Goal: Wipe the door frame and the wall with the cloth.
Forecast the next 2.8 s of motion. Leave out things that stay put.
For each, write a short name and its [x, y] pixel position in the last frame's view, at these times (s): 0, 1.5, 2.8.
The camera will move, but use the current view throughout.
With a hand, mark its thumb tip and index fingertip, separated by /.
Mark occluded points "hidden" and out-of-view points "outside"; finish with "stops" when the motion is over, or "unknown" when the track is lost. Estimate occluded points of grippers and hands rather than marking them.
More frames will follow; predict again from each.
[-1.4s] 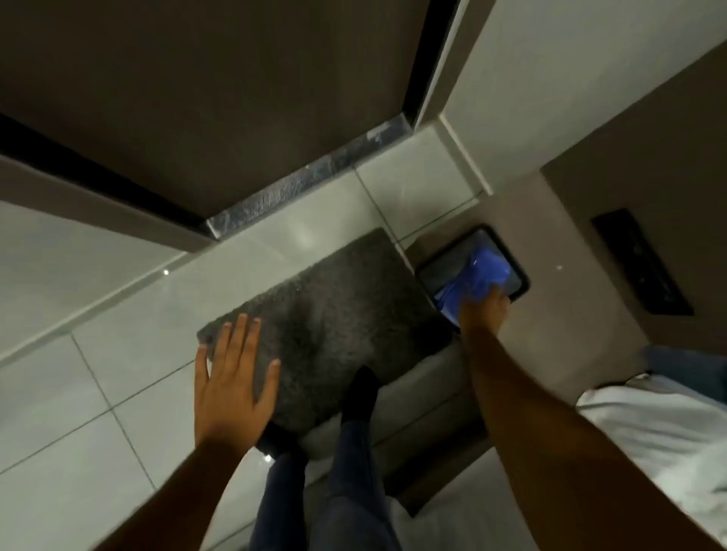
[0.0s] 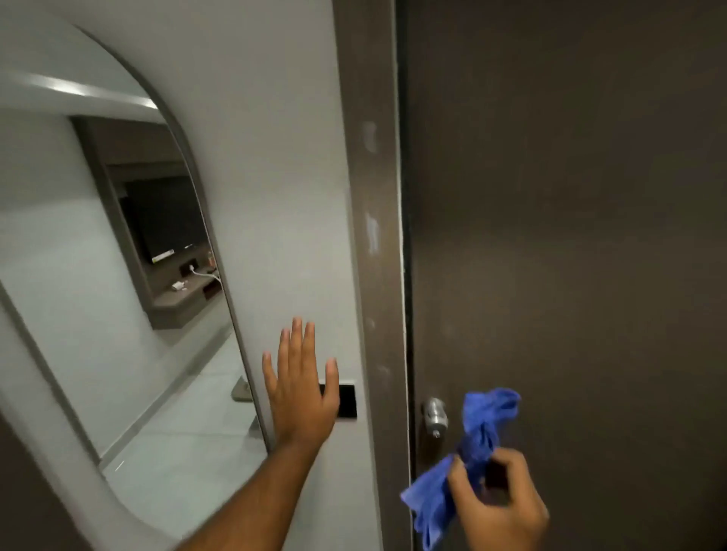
blue cloth: [468, 454] [350, 185] [520, 292]
left hand: [330, 358]/[309, 324] [319, 203]/[304, 166] [328, 222]/[315, 189]
right hand: [445, 462]/[463, 465] [358, 237]/[362, 184] [535, 341]/[539, 293]

